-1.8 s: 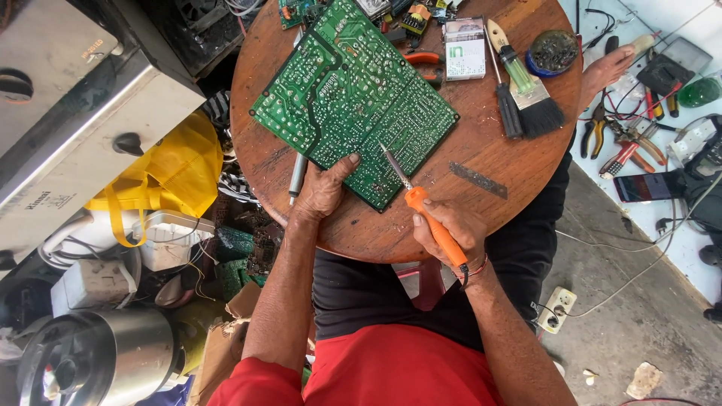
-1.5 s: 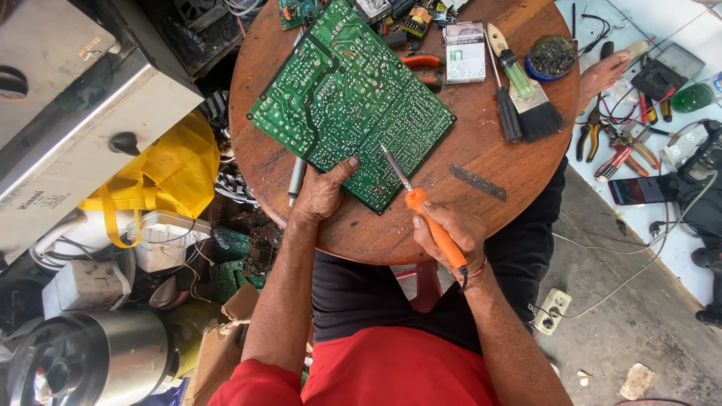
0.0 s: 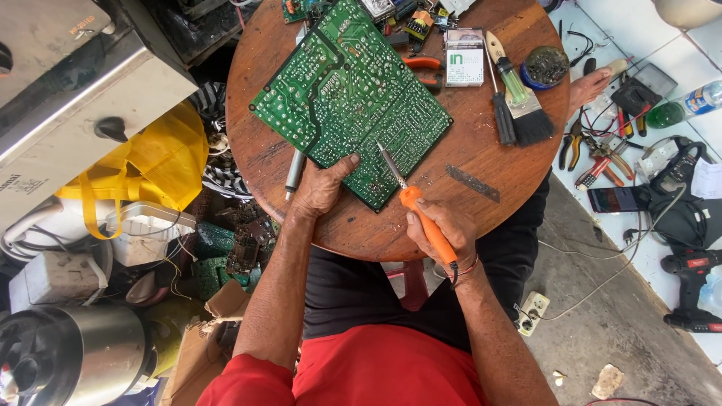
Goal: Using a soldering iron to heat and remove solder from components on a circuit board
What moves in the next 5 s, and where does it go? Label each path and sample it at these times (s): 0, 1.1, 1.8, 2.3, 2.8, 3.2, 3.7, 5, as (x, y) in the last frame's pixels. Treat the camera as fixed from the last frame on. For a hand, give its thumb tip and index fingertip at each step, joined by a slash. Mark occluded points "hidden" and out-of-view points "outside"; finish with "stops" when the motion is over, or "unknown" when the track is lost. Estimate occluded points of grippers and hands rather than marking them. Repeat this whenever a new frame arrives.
orange-handled soldering iron: (417, 206) (421, 196) (417, 200) (421, 202) (417, 203) (417, 203) (417, 203) (440, 187)
right hand: (408, 215)/(415, 204) (413, 201)/(417, 186) (404, 216)/(404, 196) (416, 212)/(425, 200) (412, 212)/(419, 201) (413, 211)/(419, 199) (414, 211)/(420, 201) (443, 192)/(444, 182)

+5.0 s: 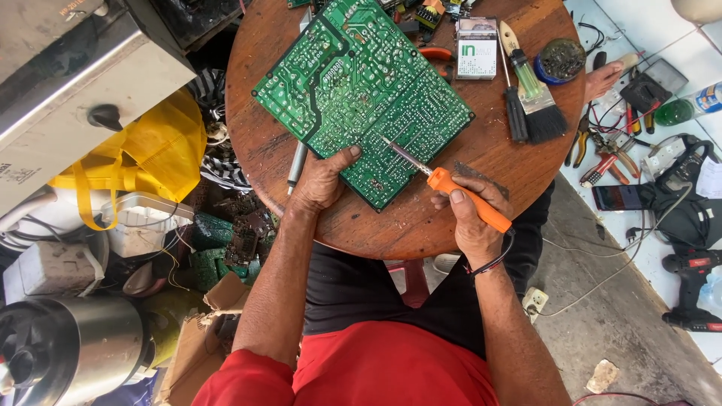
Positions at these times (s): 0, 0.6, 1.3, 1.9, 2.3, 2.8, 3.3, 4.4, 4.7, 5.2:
orange-handled soldering iron: (449, 186) (449, 186) (449, 187) (442, 189) (435, 194) (432, 194) (430, 195) (427, 201) stops
left hand: (362, 147)/(350, 125) (358, 147)/(348, 127) (357, 150)/(347, 126) (358, 151)/(347, 128) (355, 160)/(346, 140) (358, 153)/(348, 132) (352, 163)/(345, 146) (353, 161)/(345, 143) (358, 154)/(349, 134) (354, 160)/(347, 144)
right hand: (452, 191)/(453, 180) (454, 191)/(453, 182) (454, 193)/(452, 184) (442, 199)/(447, 188) (432, 205)/(442, 192) (430, 206)/(439, 192) (423, 204)/(433, 194) (412, 215)/(421, 199) stops

